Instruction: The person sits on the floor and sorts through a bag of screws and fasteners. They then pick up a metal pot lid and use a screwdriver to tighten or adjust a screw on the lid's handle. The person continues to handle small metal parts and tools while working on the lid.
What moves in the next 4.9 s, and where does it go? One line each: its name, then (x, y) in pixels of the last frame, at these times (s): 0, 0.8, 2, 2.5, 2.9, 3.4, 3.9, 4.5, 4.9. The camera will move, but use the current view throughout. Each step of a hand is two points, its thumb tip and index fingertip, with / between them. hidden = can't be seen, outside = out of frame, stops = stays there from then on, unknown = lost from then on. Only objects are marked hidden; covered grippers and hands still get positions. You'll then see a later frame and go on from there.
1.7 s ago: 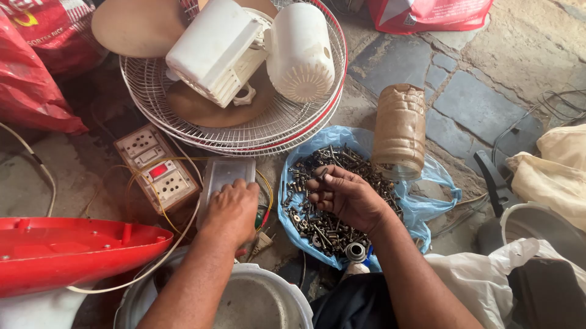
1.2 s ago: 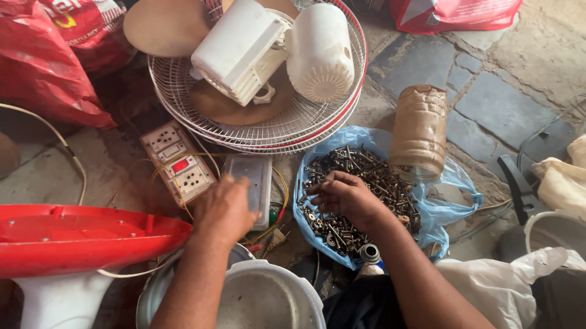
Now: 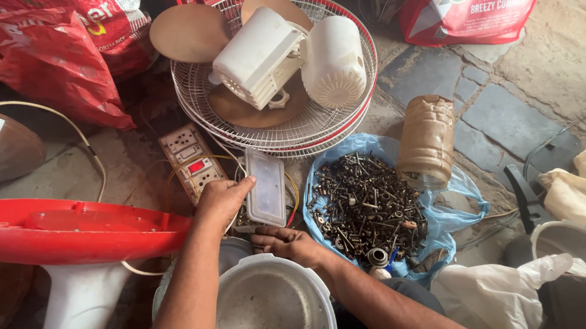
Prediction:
small dark screw: hidden (256, 179) (275, 197) (275, 197) hidden hidden hidden hidden hidden
left hand: (253, 180)/(248, 198) (259, 184)/(264, 176) (276, 202)/(276, 199) stops
right hand: (268, 245)/(258, 230) (377, 199)/(373, 190) (342, 253)/(333, 225) (341, 255)/(333, 224) (344, 247)/(333, 232) (340, 236)/(334, 224) (333, 239)/(322, 213) (344, 214)/(335, 193) (345, 224)/(340, 202)

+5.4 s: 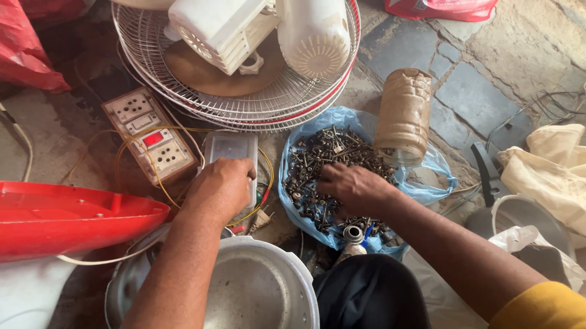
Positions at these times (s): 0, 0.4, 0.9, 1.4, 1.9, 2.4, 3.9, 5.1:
left hand: (244, 179)/(252, 176) (246, 182)/(251, 176) (239, 182)/(253, 176) (237, 183)/(251, 174) (238, 184)/(253, 175) (200, 171)/(197, 164) (193, 176)/(195, 169) (206, 170)/(211, 169)
right hand: (333, 218)/(316, 186) (315, 183)/(320, 170) (342, 194)/(338, 181) (327, 190)/(333, 186) (334, 194)/(330, 187) (324, 206)/(324, 201) (256, 220)/(258, 226) (250, 210)/(247, 206)

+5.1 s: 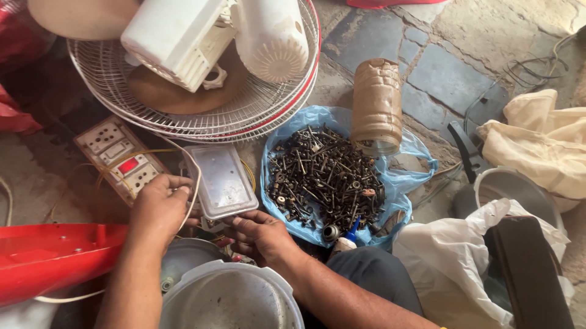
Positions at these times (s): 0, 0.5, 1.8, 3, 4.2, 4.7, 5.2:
small dark screw: hidden (165, 181) (167, 191) hidden (246, 178) stops
left hand: (186, 188)/(192, 186) (174, 180)/(173, 177) (175, 189)/(176, 185) (273, 187)/(278, 183) (249, 172)/(260, 172) (256, 182)/(263, 175) (257, 178)/(263, 173)
right hand: (236, 221)/(233, 217) (271, 210)/(271, 195) (303, 172)/(302, 147) (307, 201)/(312, 189) (327, 198)/(321, 192) (343, 193)/(347, 189) (336, 206)/(329, 192)

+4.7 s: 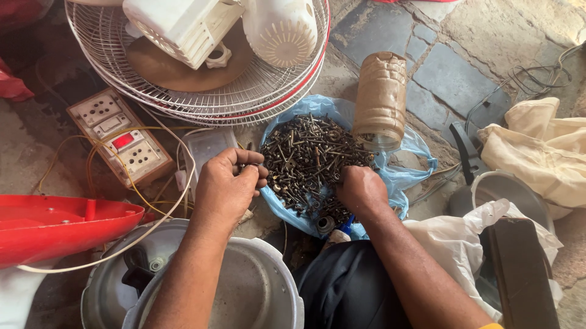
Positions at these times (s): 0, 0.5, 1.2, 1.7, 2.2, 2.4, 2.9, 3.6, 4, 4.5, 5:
right hand: (340, 186)/(344, 183) (332, 199)/(326, 184) (304, 183)/(303, 167) (325, 193)/(323, 189) (305, 207)/(295, 183) (310, 205)/(306, 190) (340, 188)/(346, 165) (335, 163)/(339, 152) (337, 214)/(354, 181) (314, 170)/(316, 159) (342, 161)/(344, 156)

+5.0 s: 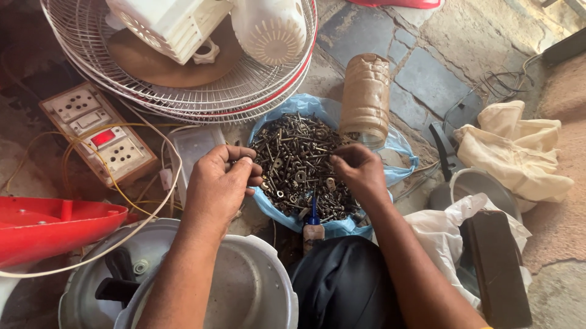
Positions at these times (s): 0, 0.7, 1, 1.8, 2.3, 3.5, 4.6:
small white bottle with blue nozzle: (313, 233) (326, 207) (203, 113) (14, 171) (26, 171) stops
left hand: (249, 160)/(256, 156) (247, 156)/(252, 152) (279, 205)/(276, 202) (257, 194)/(256, 195) (259, 197)/(256, 198) (256, 200)/(253, 195) (296, 161)/(279, 142)
right hand: (329, 160)/(331, 155) (345, 171)/(343, 169) (258, 78)/(258, 76) outside (324, 199)/(340, 157) (290, 179)/(313, 153) (252, 173)/(238, 165)

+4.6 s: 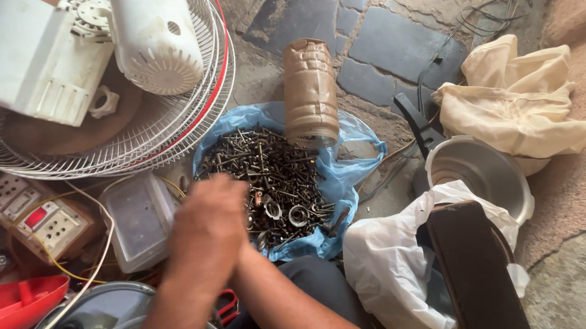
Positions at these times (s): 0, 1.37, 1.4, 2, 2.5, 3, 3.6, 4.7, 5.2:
round metal collar: (299, 216) hidden hidden hidden hidden hidden hidden (222, 197) (201, 236)
small dark screw: hidden hidden hidden hidden hidden hidden hidden (204, 187) (112, 291)
left hand: (225, 195)/(204, 177) (244, 194)/(258, 185) (243, 195)/(258, 185) (262, 188)/(262, 187) (278, 197)/(293, 191) (244, 194)/(249, 195) (248, 195)/(254, 193) (191, 193)/(207, 186) (91, 301)/(107, 281)
right hand: (198, 209)/(184, 204) (167, 215)/(161, 203) (166, 216)/(160, 203) (164, 216)/(161, 220) (163, 217)/(162, 221) (148, 233)/(148, 234) (143, 241)/(147, 244) (176, 199)/(179, 201) (207, 230)/(206, 225)

